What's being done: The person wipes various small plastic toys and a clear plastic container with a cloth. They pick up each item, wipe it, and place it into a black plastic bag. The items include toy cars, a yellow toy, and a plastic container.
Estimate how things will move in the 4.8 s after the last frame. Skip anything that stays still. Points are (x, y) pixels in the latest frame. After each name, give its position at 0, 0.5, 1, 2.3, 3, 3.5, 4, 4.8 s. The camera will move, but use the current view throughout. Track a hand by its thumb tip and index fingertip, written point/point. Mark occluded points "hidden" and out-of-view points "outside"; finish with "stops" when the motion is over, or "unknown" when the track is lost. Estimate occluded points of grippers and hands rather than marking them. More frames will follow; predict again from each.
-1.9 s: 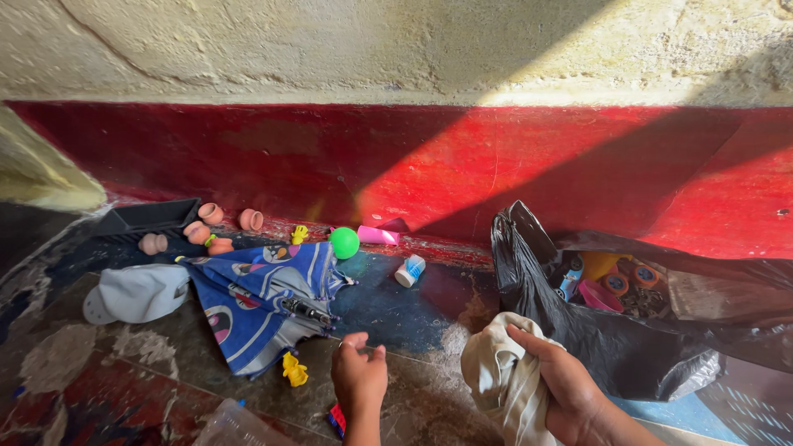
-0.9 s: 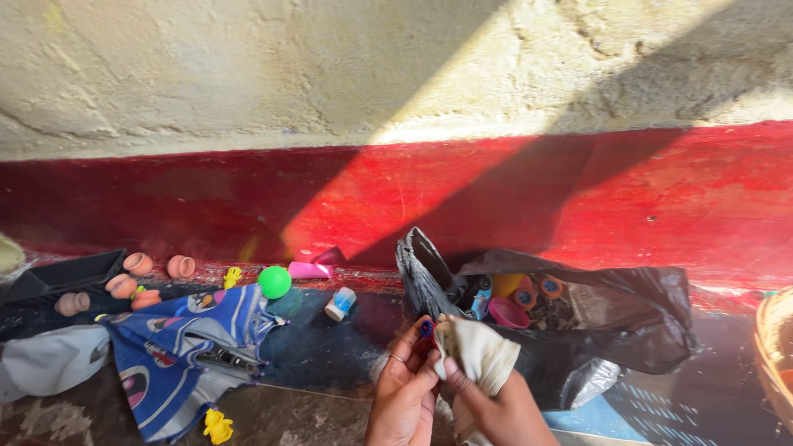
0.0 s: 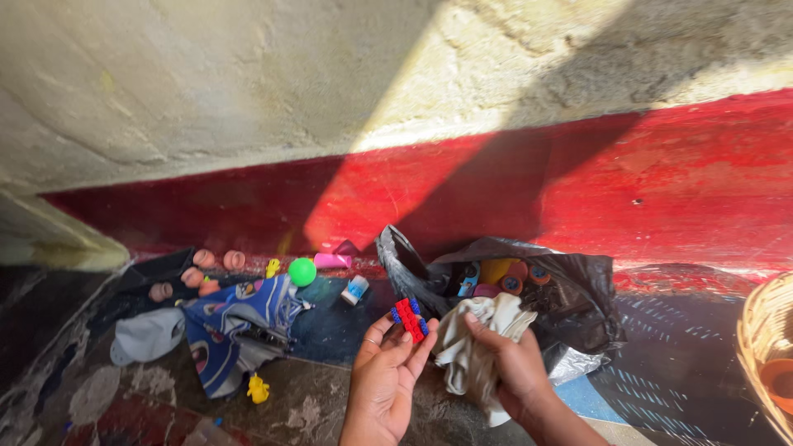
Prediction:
cream cloth: (477, 349) (442, 354) (335, 426) (320, 408) (372, 431) (369, 423) outside (433, 440)
red and blue toy car: (410, 320) (385, 342) (253, 440) hidden hidden hidden hidden hidden
yellow toy figure: (258, 389) (258, 389) (258, 389) (243, 371) (316, 348) (379, 368) (340, 379) (385, 417)
left hand: (410, 339)/(406, 316) (402, 350)/(394, 337) (286, 401)/(292, 395) (258, 394)/(239, 382) (294, 355)/(300, 367) (350, 398)/(363, 380) (315, 428)/(326, 402) (351, 417)/(366, 417)
right hand: (469, 316)/(467, 309) (403, 332)/(406, 343) (293, 400)/(309, 401) (307, 384)/(320, 367) (373, 397)/(384, 392) (339, 432)/(358, 385) outside/(296, 430) (430, 409)/(426, 398)

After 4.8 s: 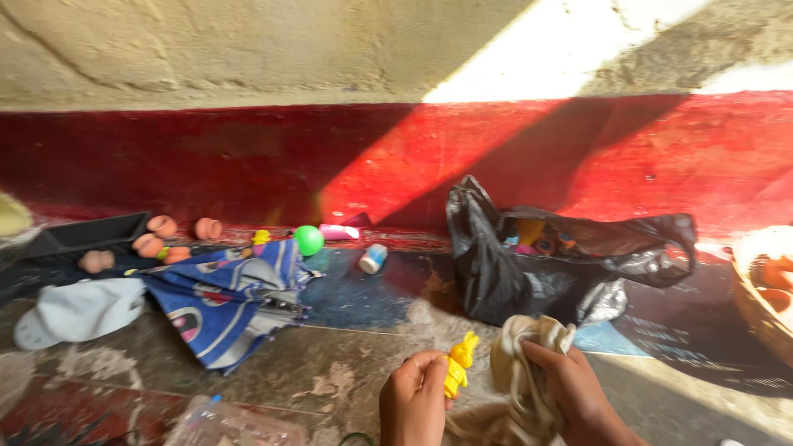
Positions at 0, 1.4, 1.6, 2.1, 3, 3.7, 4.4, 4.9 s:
cream cloth: (527, 372) (461, 391) (436, 423) outside (452, 378) (476, 356) (449, 367) (482, 386)
small orange soccer ball: hidden outside outside hidden hidden (438, 405) (444, 397) (448, 393)
left hand: (446, 360)/(455, 360) (331, 426)/(338, 423) outside outside (424, 379)/(421, 366) (466, 391)/(440, 365) (388, 359)/(416, 372) (403, 343)/(437, 362)
right hand: (524, 342)/(507, 338) (462, 345)/(445, 358) (427, 380)/(414, 398) (421, 406)/(411, 425) (434, 357)/(427, 354) (457, 333)/(444, 343) (429, 368)/(424, 362) (461, 359)/(448, 360)

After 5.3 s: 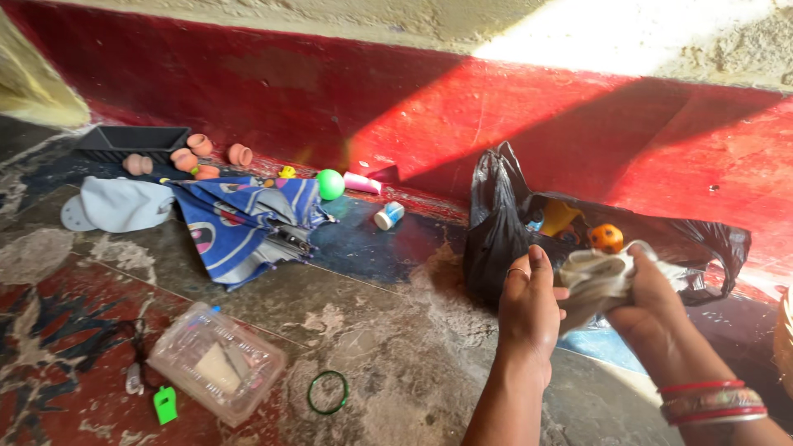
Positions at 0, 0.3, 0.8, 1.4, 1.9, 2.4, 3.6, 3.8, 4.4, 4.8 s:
cream cloth: (598, 282) (585, 293) (380, 367) (347, 410) (369, 405) (383, 339) (466, 352) (536, 311) (641, 283) (637, 283)
green whistle with black cord: (165, 404) (165, 404) (165, 404) (117, 389) (75, 375) (330, 339) (434, 300) (530, 244) (668, 231) (623, 263)
left hand: (533, 250)/(543, 255) (501, 261)/(514, 266) (294, 318)/(307, 319) (196, 392)/(191, 382) (94, 350)/(86, 374) (338, 319)/(334, 311) (403, 345)/(398, 326) (407, 347)/(404, 343) (555, 193)/(559, 200) (553, 208)/(547, 223)
right hand: (634, 244)/(606, 246) (619, 248)/(589, 250) (387, 312)/(363, 317) (350, 355)/(329, 363) (378, 346)/(356, 352) (371, 318)/(346, 319) (450, 308)/(444, 313) (547, 249)/(532, 256) (680, 235)/(662, 238) (664, 233)/(648, 233)

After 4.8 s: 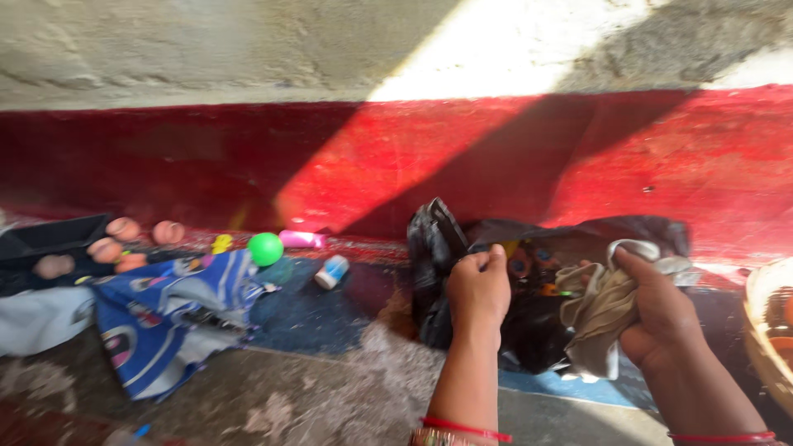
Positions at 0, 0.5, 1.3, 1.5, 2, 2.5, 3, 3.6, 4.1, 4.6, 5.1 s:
cream cloth: (602, 310) (460, 417) (418, 444) outside (423, 426) (492, 435) (494, 414) (486, 341) outside outside outside
clear plastic clamshell container: outside outside outside (147, 423) outside (425, 429) outside outside outside outside (391, 419)
left hand: (495, 246)/(495, 260) outside/(222, 441) outside (202, 444)/(150, 439) (258, 421)/(273, 408) outside/(373, 420) outside/(326, 445) outside/(332, 427) outside/(315, 417) outside/(305, 404) (315, 441)/(348, 407)
right hand: (618, 251)/(603, 253) (442, 384)/(442, 371) (399, 420)/(404, 416) (394, 420)/(398, 418) (403, 393)/(403, 398) (463, 386)/(460, 396) (482, 342)/(470, 354) (516, 313)/(486, 301) outside outside outside/(365, 430)

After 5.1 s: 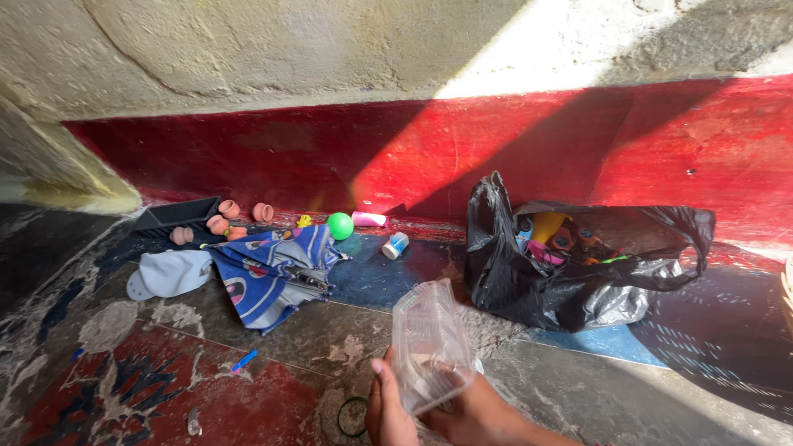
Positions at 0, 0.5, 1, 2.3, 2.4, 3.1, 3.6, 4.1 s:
cream cloth: (440, 378) (432, 376) (421, 368) (407, 378) (420, 369) (439, 369) (459, 339) (464, 354)
clear plastic clamshell container: (431, 344) (453, 334) (396, 326) (397, 312) (404, 307) (405, 345) (410, 342) (394, 335)
left hand: (373, 363)/(395, 349) (434, 379)/(405, 338) (333, 382)/(382, 344) (324, 362)/(378, 343) (336, 362)/(381, 337) (350, 369)/(403, 366) (360, 355)/(409, 357) (343, 369)/(371, 354)
right hand: (416, 408)/(411, 357) (417, 379)/(416, 363) (406, 402)/(396, 373) (413, 406)/(395, 382) (414, 412)/(392, 386) (463, 378)/(429, 352) (471, 349)/(445, 306) (458, 392)/(441, 365)

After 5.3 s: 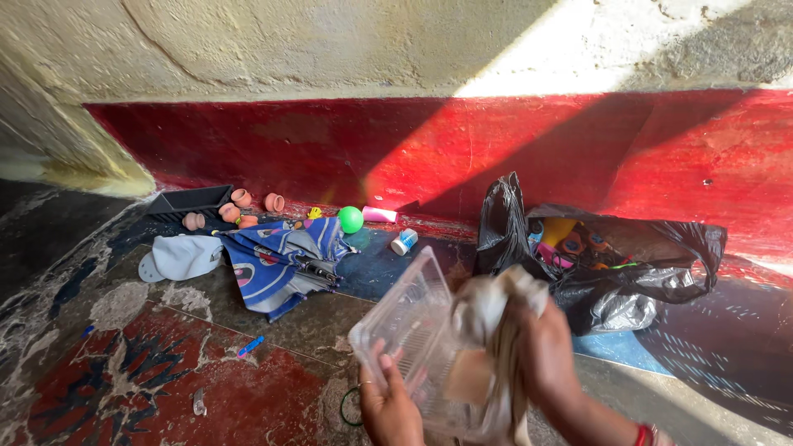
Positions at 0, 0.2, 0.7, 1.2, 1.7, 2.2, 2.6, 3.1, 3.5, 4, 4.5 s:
cream cloth: (496, 328) (494, 310) (495, 330) (440, 356) (454, 333) (473, 343) (449, 383) (490, 444) (474, 396) (456, 391) (441, 392)
clear plastic clamshell container: (421, 347) (452, 359) (485, 354) (460, 363) (443, 377) (449, 381) (449, 389) (490, 363) (411, 340) (364, 355) (377, 368)
left hand: (385, 356)/(381, 339) (420, 353)/(421, 338) (417, 351)/(442, 362) (365, 359)/(387, 356) (372, 358)/(393, 356) (388, 355)/(398, 363) (380, 348)/(387, 347) (435, 337)/(433, 289) (452, 388)/(417, 322) (374, 375)/(375, 354) (366, 373)/(379, 357)
right hand: (516, 307)/(501, 301) (477, 289)/(472, 278) (481, 315)/(483, 297) (467, 391)/(438, 362) (464, 380)/(437, 347) (485, 376)/(453, 346) (465, 424)/(421, 368) (471, 329)/(471, 308) (445, 327)/(434, 307) (472, 396)/(436, 373) (474, 405)/(444, 390)

